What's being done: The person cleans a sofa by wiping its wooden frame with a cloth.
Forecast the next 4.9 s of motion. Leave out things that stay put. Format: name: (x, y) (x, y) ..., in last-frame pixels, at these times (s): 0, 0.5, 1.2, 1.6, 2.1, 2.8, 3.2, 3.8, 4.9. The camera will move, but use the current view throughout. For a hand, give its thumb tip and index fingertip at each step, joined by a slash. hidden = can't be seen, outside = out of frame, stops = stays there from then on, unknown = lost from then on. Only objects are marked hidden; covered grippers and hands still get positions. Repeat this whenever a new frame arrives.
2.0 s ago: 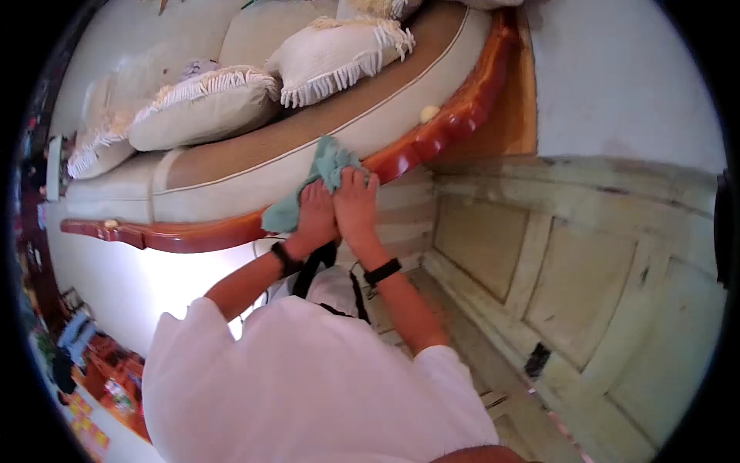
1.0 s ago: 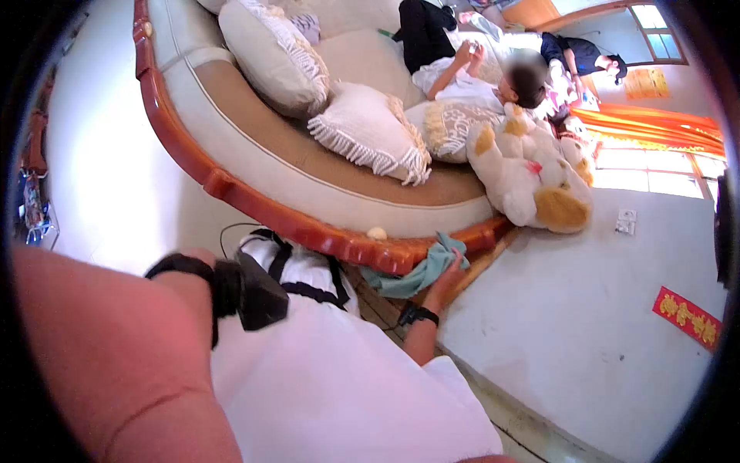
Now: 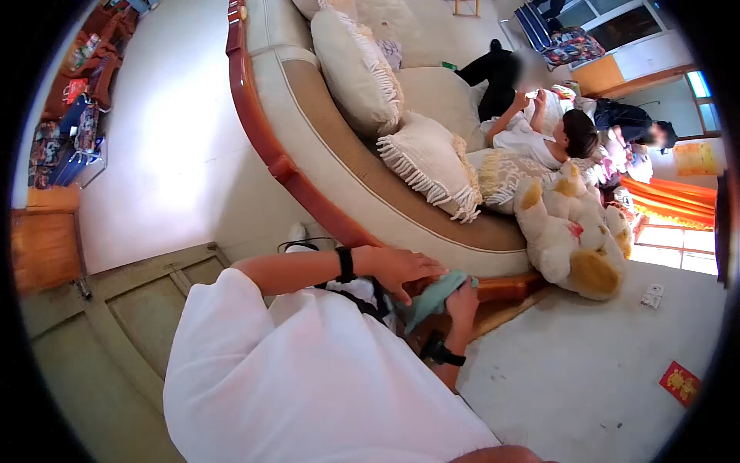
green cleaning cloth: (435, 297) (337, 223) (429, 228) (407, 209) (399, 223) (367, 203) (390, 216) (380, 224) (367, 225)
left hand: (410, 295)/(448, 268) (327, 191)/(339, 181) (400, 210)/(403, 200) (393, 180)/(397, 169) (385, 217)/(391, 185) (347, 181)/(351, 167) (363, 205)/(357, 202) (344, 203)/(354, 192) (345, 227)/(337, 234)
right hand: (446, 274)/(458, 268) (349, 202)/(354, 184) (456, 238)/(454, 227) (438, 217)/(435, 203) (411, 235)/(419, 206) (382, 214)/(372, 184) (421, 222)/(423, 208) (420, 245)/(431, 251) (370, 255)/(381, 240)

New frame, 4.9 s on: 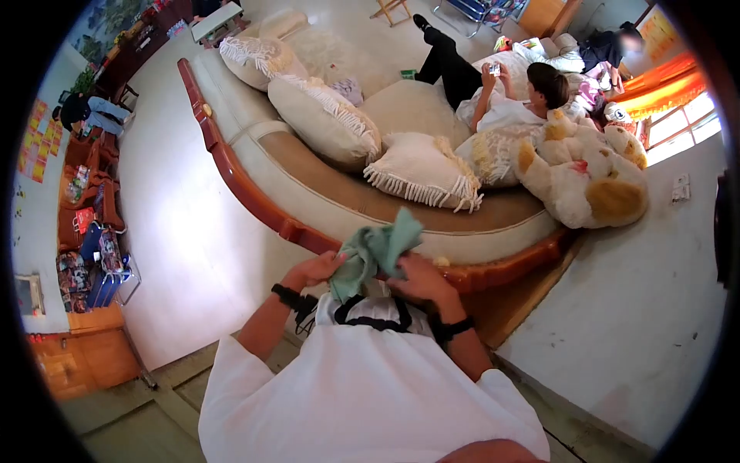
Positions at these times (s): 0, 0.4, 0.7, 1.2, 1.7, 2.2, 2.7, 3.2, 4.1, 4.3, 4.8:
green cleaning cloth: (373, 252) (370, 243) (375, 265) (401, 265) (452, 281) (376, 253) (462, 269) (444, 255) (451, 272) (450, 266) (411, 274)
left hand: (354, 260)/(352, 270) (316, 262)/(319, 249) (328, 266)/(332, 258) (354, 260)/(358, 251) (408, 289)/(430, 260) (339, 266)/(340, 231) (423, 275)/(418, 269) (374, 260)/(384, 251) (396, 291)/(388, 285) (408, 278)/(398, 269) (345, 281)/(346, 267)
right hand: (387, 277)/(392, 261) (406, 278)/(406, 263) (422, 270)/(426, 254) (457, 266)/(457, 262) (496, 288)/(497, 284) (420, 261)/(433, 253) (497, 278)/(498, 279) (481, 283)/(485, 282) (487, 280)/(487, 273) (491, 274)/(489, 268) (462, 267)/(460, 262)

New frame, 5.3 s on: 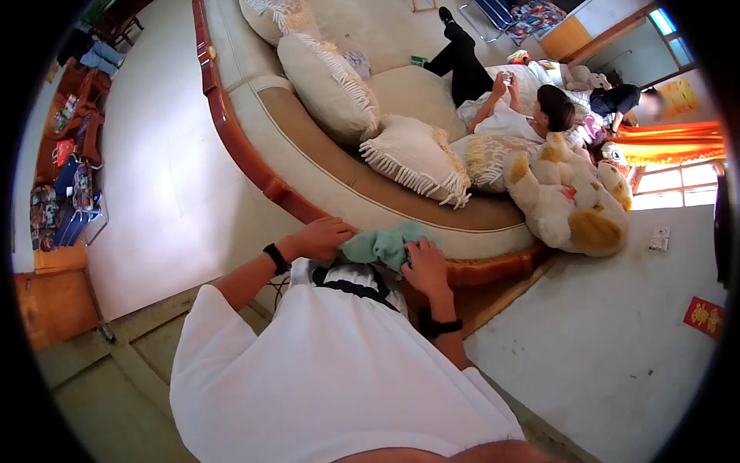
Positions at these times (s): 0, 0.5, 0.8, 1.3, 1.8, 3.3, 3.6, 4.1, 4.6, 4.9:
green cleaning cloth: (382, 245) (408, 247) (407, 239) (413, 244) (419, 244) (315, 203) (327, 222) (347, 227) (364, 239) (343, 230)
left hand: (330, 242)/(353, 229) (365, 237)/(370, 227) (368, 223)/(361, 226) (358, 242)/(365, 222) (363, 255)/(376, 234) (294, 218)/(303, 203) (297, 230)/(306, 228) (302, 227)/(311, 225) (334, 241)/(337, 239) (319, 236)/(324, 229)
right hand: (408, 260)/(408, 243) (461, 266)/(465, 260) (451, 256)/(456, 255) (435, 270)/(445, 249) (439, 276)/(442, 252) (315, 228)/(330, 212) (346, 248)/(341, 230) (375, 232)/(373, 214) (403, 260)/(399, 242) (366, 238)/(368, 232)

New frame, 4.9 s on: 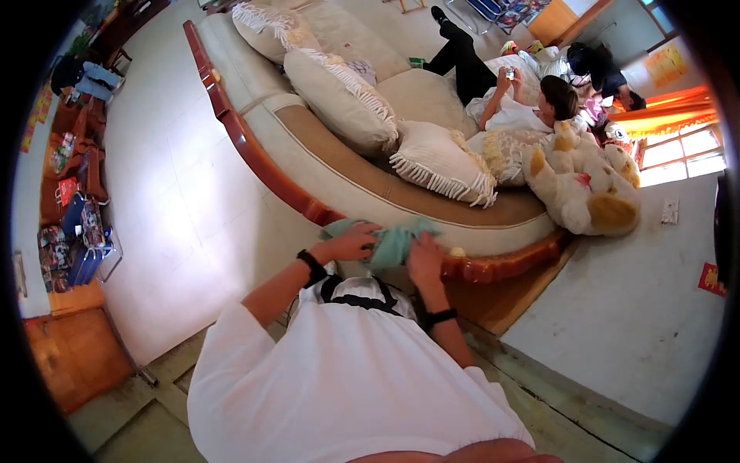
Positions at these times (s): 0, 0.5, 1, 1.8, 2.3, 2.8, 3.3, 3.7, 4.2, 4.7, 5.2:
green cleaning cloth: (390, 243) (397, 246) (364, 232) (366, 232) (399, 247) (352, 222) (397, 239) (375, 227) (307, 195) (318, 193) (350, 211)
left hand: (367, 251)/(371, 244) (373, 269)/(381, 263) (340, 261)/(352, 257) (341, 248)/(344, 246) (376, 255)/(372, 250) (342, 254)/(349, 227) (383, 258)/(404, 222) (360, 246)/(381, 223) (286, 203)/(302, 178) (304, 205)/(325, 191) (344, 210)/(344, 205)
right hand: (414, 248)/(414, 242) (416, 253)/(418, 242) (361, 235)/(372, 224) (365, 232)/(370, 221) (407, 273)/(423, 251) (350, 246)/(359, 220) (406, 252)/(417, 246) (376, 235)/(391, 233) (306, 211)/(321, 204) (324, 222)/(340, 210) (345, 231)/(367, 220)

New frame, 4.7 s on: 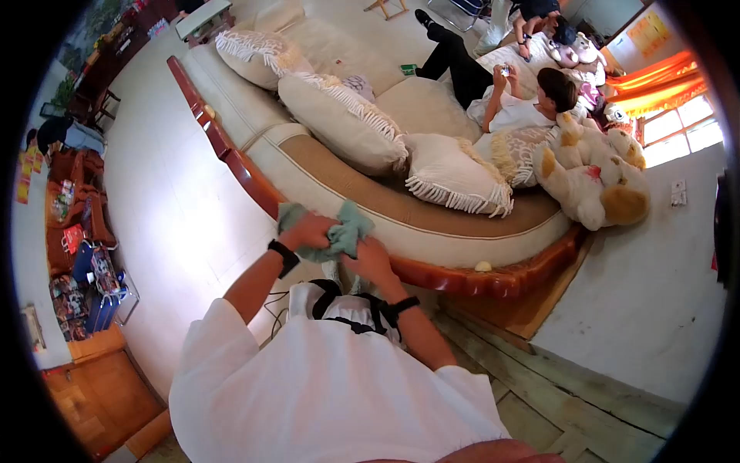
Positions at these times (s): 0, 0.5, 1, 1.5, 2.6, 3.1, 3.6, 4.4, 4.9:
green cleaning cloth: (339, 230) (374, 245) (312, 213) (265, 184) (413, 253) (344, 240) (404, 256) (391, 244) (444, 252)
left hand: (326, 244)/(345, 226) (368, 244)/(367, 238) (301, 211)/(287, 209) (264, 177)/(263, 173) (405, 254)/(390, 254) (338, 246)/(329, 236) (355, 310)/(346, 305) (371, 311)/(356, 314) (401, 270)/(409, 259)
right hand: (350, 260)/(364, 245) (374, 267)/(393, 251) (298, 228)/(318, 225) (264, 202)/(280, 191) (410, 269)/(426, 261) (352, 264)/(367, 248) (435, 263)/(442, 258) (422, 251)/(426, 242) (472, 284)/(478, 265)

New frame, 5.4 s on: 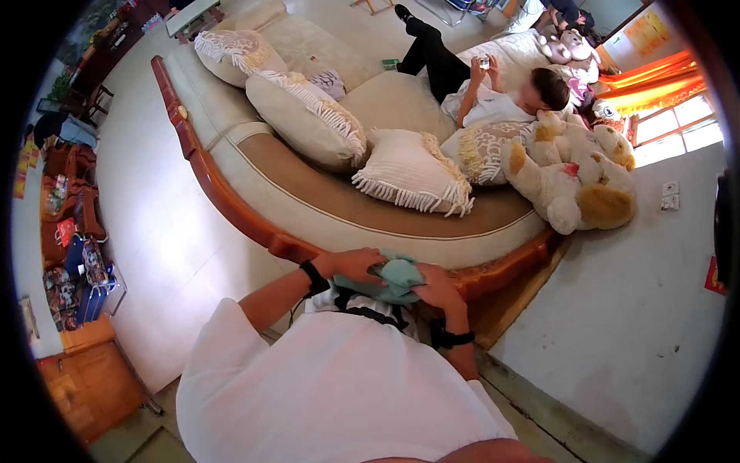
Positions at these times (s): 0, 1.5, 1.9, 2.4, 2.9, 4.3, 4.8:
green cleaning cloth: (395, 278) (367, 260) (420, 281) (367, 274) (437, 272) (461, 267) (436, 271)
left hand: (384, 285)/(390, 263) (360, 279)/(360, 265) (393, 284)/(406, 278) (340, 275)/(359, 259) (400, 281)/(408, 271) (436, 292)/(442, 283) (412, 289)/(418, 278)
right hand: (418, 283)/(414, 265) (392, 278)/(392, 258) (436, 288)/(435, 269) (405, 287)/(399, 272) (458, 294)/(464, 279) (489, 273)/(494, 255) (468, 274)/(468, 262)

